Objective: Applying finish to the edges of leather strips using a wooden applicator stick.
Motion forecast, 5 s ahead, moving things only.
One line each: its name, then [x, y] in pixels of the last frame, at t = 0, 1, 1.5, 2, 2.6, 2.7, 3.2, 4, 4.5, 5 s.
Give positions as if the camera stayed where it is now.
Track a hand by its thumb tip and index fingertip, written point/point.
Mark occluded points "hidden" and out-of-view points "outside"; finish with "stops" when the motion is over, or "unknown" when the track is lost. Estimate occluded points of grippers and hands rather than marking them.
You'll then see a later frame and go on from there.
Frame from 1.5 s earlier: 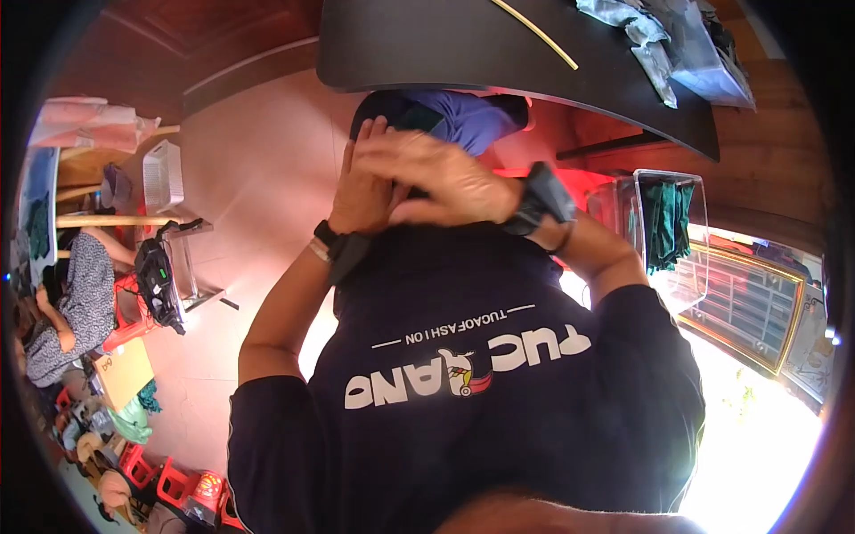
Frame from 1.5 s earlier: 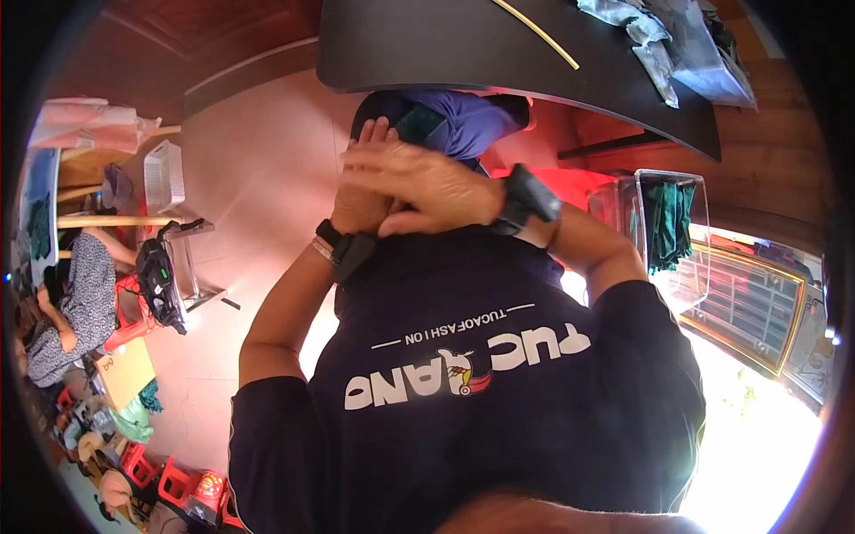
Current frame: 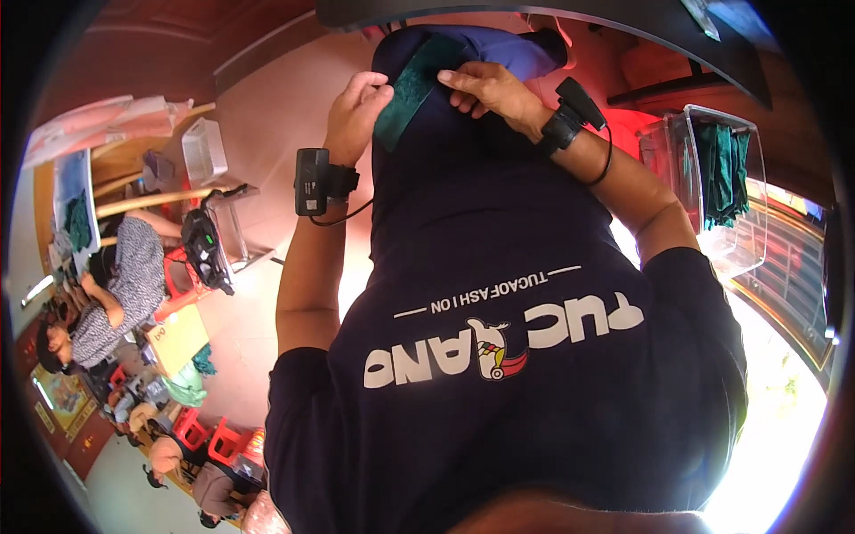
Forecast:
green velvet fabric strip: [414, 88] [428, 84] [435, 98] [390, 87] [412, 122] [418, 100] [432, 93] [366, 51] [299, 23] [284, 16]
thin wooden stick: outside outside outside outside outside outside outside outside outside [431, 34]
left hand: [385, 90]/[384, 85] [415, 67]/[433, 59] [391, 79]/[414, 60] [368, 52]/[399, 62] [377, 57]/[407, 58] [380, 60]/[399, 51] [397, 73]/[413, 60] [332, 37]/[384, 20] [241, 13]/outside [237, 15]/outside
right hand: [442, 76]/[448, 91] [438, 109]/[438, 96] [457, 65]/[441, 60] [432, 157]/[402, 133] [446, 131]/[439, 109] [442, 110]/[443, 82] [444, 83]/[448, 77] outside outside [546, 60]/[543, 51]

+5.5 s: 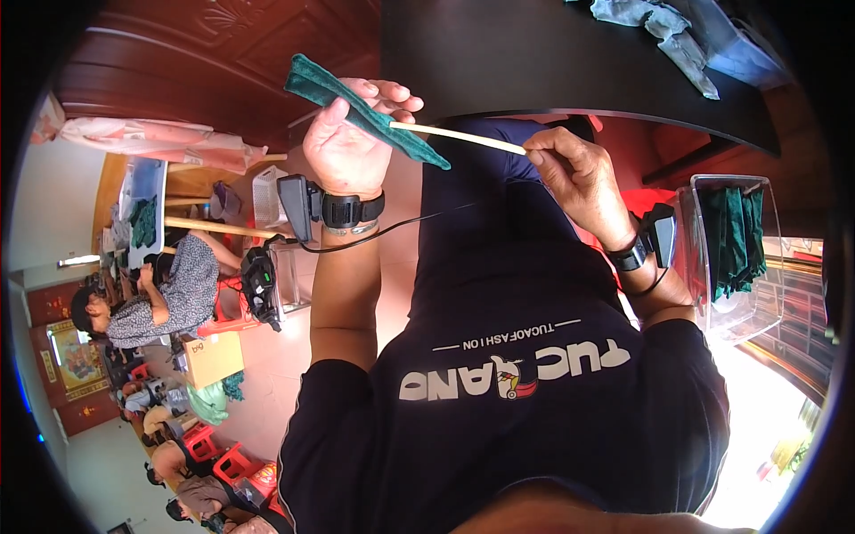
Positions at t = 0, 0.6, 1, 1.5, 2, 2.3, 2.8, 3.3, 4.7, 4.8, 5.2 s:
green velvet fabric strip: [363, 115] [381, 118] [384, 122] [417, 125] [414, 121] [441, 134] [452, 126] [449, 131] [460, 146] stops
thin wooden stick: [461, 135] [459, 142] [462, 136] [475, 139] [477, 142] [488, 153] [495, 148] [495, 154] [492, 167] [492, 163] [502, 162]
left hand: [329, 104]/[368, 88] [361, 108]/[395, 96] [368, 112]/[401, 102] [397, 119]/[434, 102] [404, 119]/[439, 108] [449, 143]/[472, 134] [353, 142]/[351, 92] [391, 116]/[418, 96] [426, 131]/[448, 128] [419, 122]/[440, 122] [428, 130]/[448, 132]
right hand: [535, 155]/[534, 150] [535, 160]/[532, 154] [533, 159]/[533, 152] [518, 163]/[511, 160] [517, 166]/[513, 164] [512, 170]/[506, 172] [521, 167]/[519, 163] [525, 176]/[521, 173] [512, 179]/[507, 186] [514, 178]/[512, 182] [518, 178]/[525, 173]

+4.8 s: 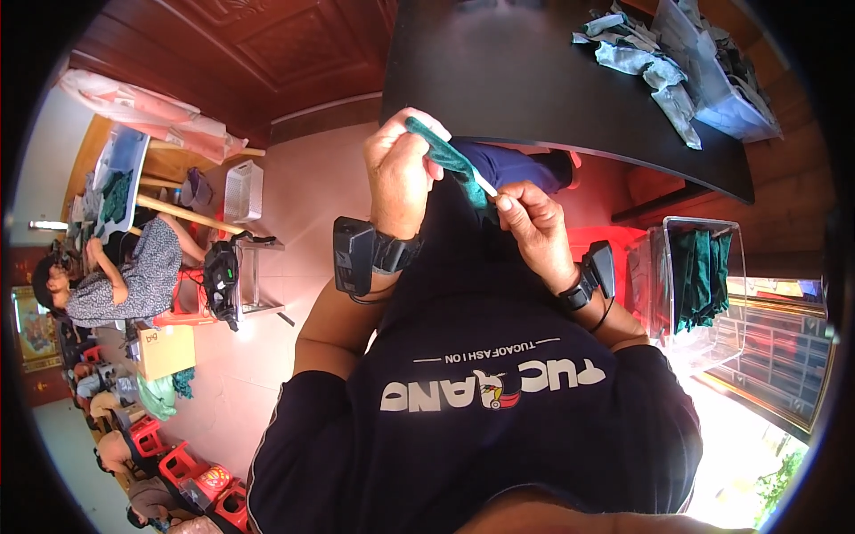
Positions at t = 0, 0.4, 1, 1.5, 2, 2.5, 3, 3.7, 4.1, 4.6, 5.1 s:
green velvet fabric strip: [452, 160] [456, 164] [447, 180] [447, 176] [451, 182] [448, 163] [448, 191] [452, 195] [439, 174] [466, 191] [449, 154]
thin wooden stick: [485, 184] [495, 185] [477, 195] [477, 196] [484, 201] [490, 194] [475, 215] [477, 213] [483, 201] [493, 208] [491, 185]
left hand: [421, 135]/[442, 138] [427, 144]/[447, 149] [415, 151]/[433, 155] [412, 152]/[433, 152] [419, 158]/[438, 163] [385, 158]/[407, 121] [388, 148]/[419, 145] [407, 157]/[432, 157] [387, 150]/[415, 134] [423, 141]/[444, 145] [409, 124]/[433, 120]
right hand: [500, 202]/[497, 206] [503, 203]/[511, 198] [491, 211]/[483, 216] [491, 215]/[490, 215] [496, 217]/[499, 218] [501, 212]/[506, 210] [489, 219]/[479, 239] [491, 219]/[485, 229] [492, 219]/[490, 219] [501, 212]/[494, 224] [500, 197]/[500, 198]

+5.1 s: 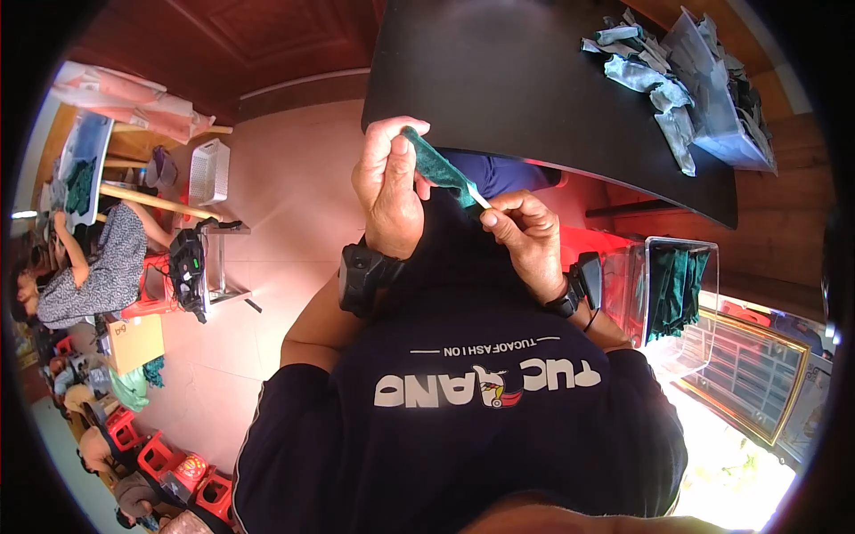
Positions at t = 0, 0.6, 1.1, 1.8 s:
green velvet fabric strip: [440, 167] [428, 165] [430, 170] [420, 171]
thin wooden stick: [480, 199] [464, 189] stops
left hand: [400, 135]/[426, 129] [384, 128]/[406, 129] [387, 137]/[408, 134] [382, 144]/[409, 145]
right hand: [488, 213]/[488, 213] [474, 200]/[471, 209] [471, 201]/[475, 204] [466, 199]/[469, 198]

